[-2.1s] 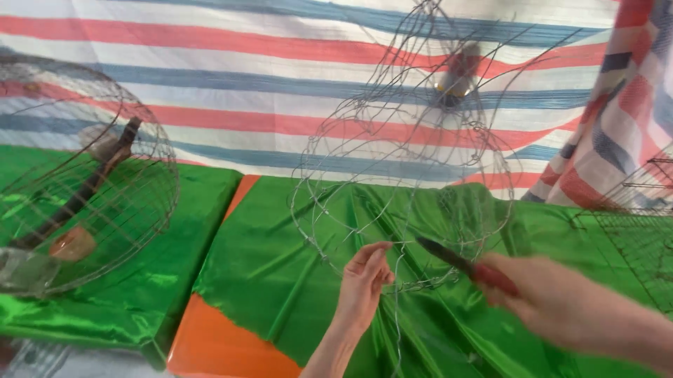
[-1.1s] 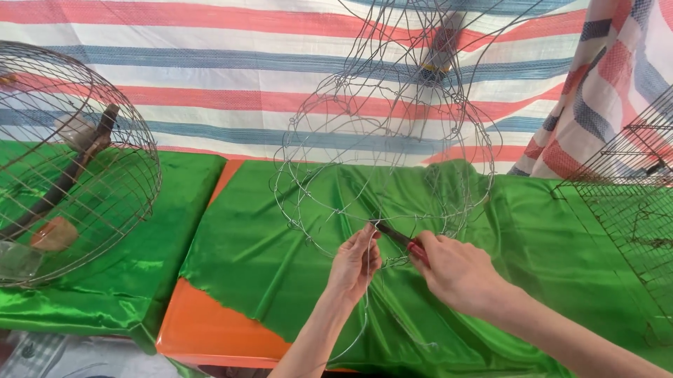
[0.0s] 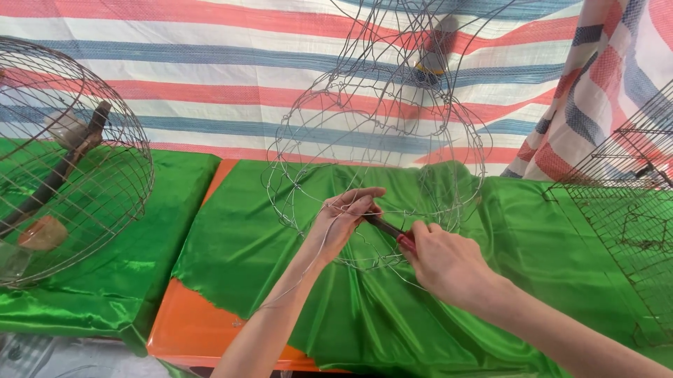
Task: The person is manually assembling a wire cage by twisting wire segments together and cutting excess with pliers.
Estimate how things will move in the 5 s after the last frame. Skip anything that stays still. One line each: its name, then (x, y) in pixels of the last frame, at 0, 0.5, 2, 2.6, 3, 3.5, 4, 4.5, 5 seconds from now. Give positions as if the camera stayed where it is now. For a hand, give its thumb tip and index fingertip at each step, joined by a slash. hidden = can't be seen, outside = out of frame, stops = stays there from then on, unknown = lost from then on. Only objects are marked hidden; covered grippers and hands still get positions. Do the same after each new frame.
left hand: (371, 199)/(383, 192) (370, 190)/(378, 188) (368, 181)/(376, 179) (362, 182)/(372, 184) (356, 203)/(371, 186) (360, 215)/(363, 207) (355, 217)/(360, 203) (358, 222)/(364, 229) (355, 221)/(354, 241)
right hand: (402, 246)/(418, 249) (404, 254)/(414, 249) (382, 247)/(403, 250) (386, 251)/(402, 255) (391, 255)/(394, 251) (384, 258)/(387, 259) (381, 254)/(387, 260) (384, 257)/(398, 267) (383, 256)/(401, 267)

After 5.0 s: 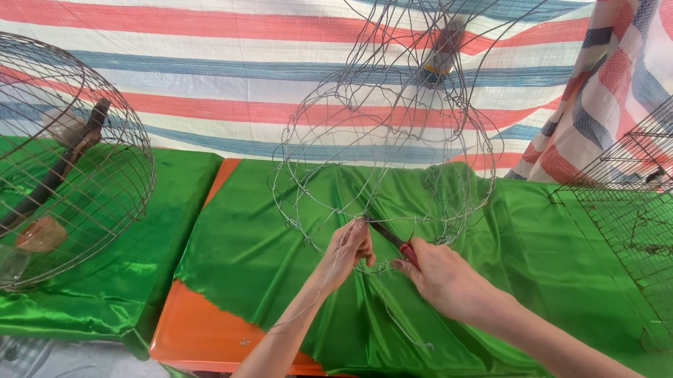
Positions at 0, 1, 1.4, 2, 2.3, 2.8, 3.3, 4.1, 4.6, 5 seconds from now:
right hand: (394, 261)/(412, 272) (395, 253)/(421, 248) (395, 251)/(417, 263) (396, 247)/(418, 253) (397, 248)/(420, 268) (396, 258)/(416, 278) (396, 251)/(414, 275) (399, 270)/(416, 280) (399, 267)/(415, 274) (398, 258)/(419, 268)

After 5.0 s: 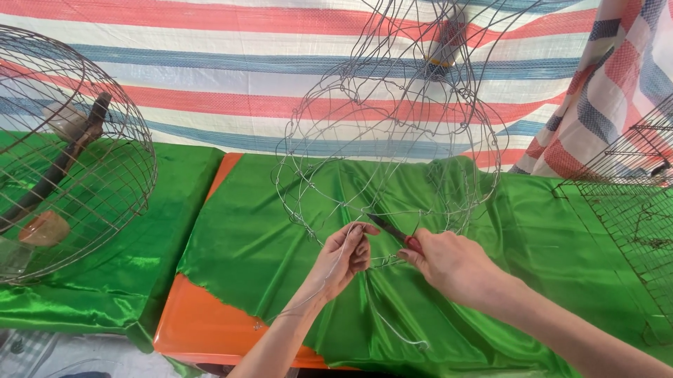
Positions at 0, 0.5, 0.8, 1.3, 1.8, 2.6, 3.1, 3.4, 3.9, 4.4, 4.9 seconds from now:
red-handled pliers: (408, 240) (407, 236) (412, 233) (416, 248) (441, 263) (483, 270) (529, 282) stops
long thin wire strand: (349, 235) (349, 238) (351, 242) (343, 240) (344, 233) (349, 226) (347, 225) stops
left hand: (360, 227)/(377, 235) (365, 240)/(381, 243) (369, 248)/(386, 253) (371, 244)/(392, 257) (371, 241)/(384, 221) (373, 206)/(390, 200) (373, 209)/(388, 202) (381, 210)/(397, 207) (387, 207)/(403, 209) (390, 208)/(400, 202) (384, 212)/(397, 208)
right hand: (401, 252)/(421, 261) (402, 249)/(426, 260) (408, 243)/(430, 257) (410, 261)/(431, 271) (435, 279)/(450, 288) (470, 272)/(481, 257) (425, 218)/(437, 190) (426, 209)/(427, 180) (438, 207)/(427, 184) (404, 216)/(398, 198) (400, 223)/(396, 196)

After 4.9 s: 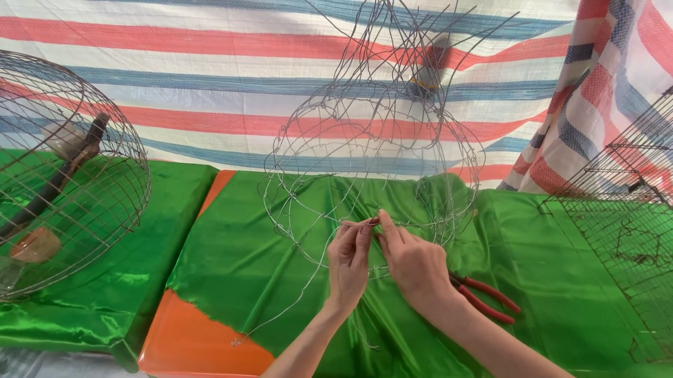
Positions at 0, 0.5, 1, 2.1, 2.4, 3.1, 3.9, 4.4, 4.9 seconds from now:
right hand: (384, 239)/(380, 213) (395, 264)/(395, 234) (407, 261)/(398, 244) (405, 150)/(424, 150) (406, 142)/(423, 146) (410, 149)/(418, 148) (430, 226)/(418, 214) (444, 235)/(434, 225) (491, 237)/(483, 226)

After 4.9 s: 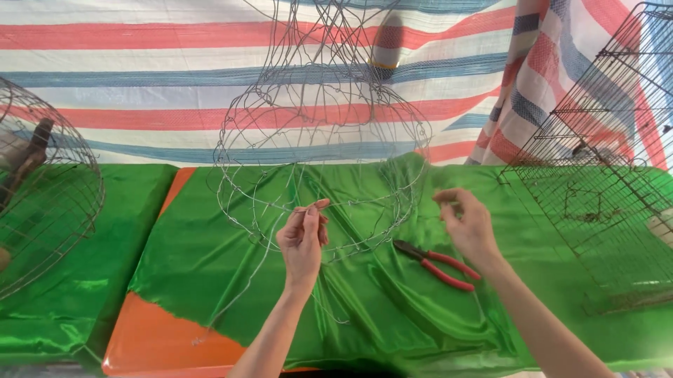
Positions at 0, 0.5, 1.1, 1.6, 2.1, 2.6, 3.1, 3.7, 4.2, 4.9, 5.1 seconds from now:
long thin wire strand: (277, 229) (270, 229) (269, 234) (267, 238) (266, 242) (263, 246) (263, 246) (262, 251) stops
left hand: (312, 209)/(327, 203) (303, 213)/(318, 208) (310, 213)/(323, 208) (309, 207)/(322, 203) (311, 207)/(323, 202) (308, 211)/(321, 206) (309, 210)/(322, 207) (307, 211)/(312, 212) (310, 212)/(315, 216) stops
right hand: (441, 209)/(434, 199) (432, 153)/(430, 145) (429, 154)/(420, 151) (432, 159)/(427, 155) (438, 171)/(438, 156) (345, 206)/(328, 199) (319, 202)/(305, 201) (316, 202)/(317, 207) (316, 210)/(316, 210) (314, 215)/(313, 214) (314, 219)/(310, 216)

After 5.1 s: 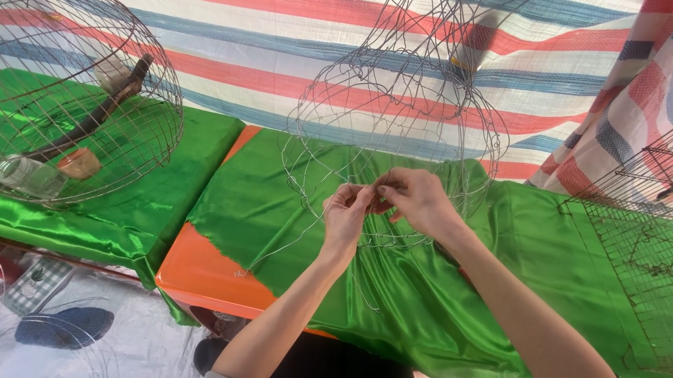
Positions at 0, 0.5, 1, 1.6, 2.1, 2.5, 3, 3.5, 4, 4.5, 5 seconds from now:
unfinished wire cage frame: (394, 136) (394, 136) (396, 134) (408, 135) (398, 128) (402, 107) (402, 132) (403, 133) (408, 137) (404, 136) (396, 132)
long thin wire strand: (323, 214) (322, 215) (320, 208) (324, 208) (330, 206) (310, 195) (295, 183) (305, 186) (311, 184) (305, 185) (304, 183)
left hand: (375, 189)/(378, 193) (376, 189)/(377, 195) (373, 183)/(374, 191) (370, 191)/(374, 197) (374, 188)/(376, 196) (367, 174)/(368, 181) (342, 169)/(344, 172) (350, 174)/(349, 180) (350, 173)/(351, 183) (349, 172)/(350, 180) (348, 169)/(352, 173)
right hand: (379, 192)/(374, 189) (382, 194)/(377, 188) (440, 199)/(424, 171) (467, 73)/(480, 64) (450, 97)/(453, 76) (492, 51)/(482, 34) (482, 78)/(482, 70) (464, 103)/(498, 73) (526, 140)/(526, 130) (382, 196)/(380, 191) (393, 197)/(387, 181)

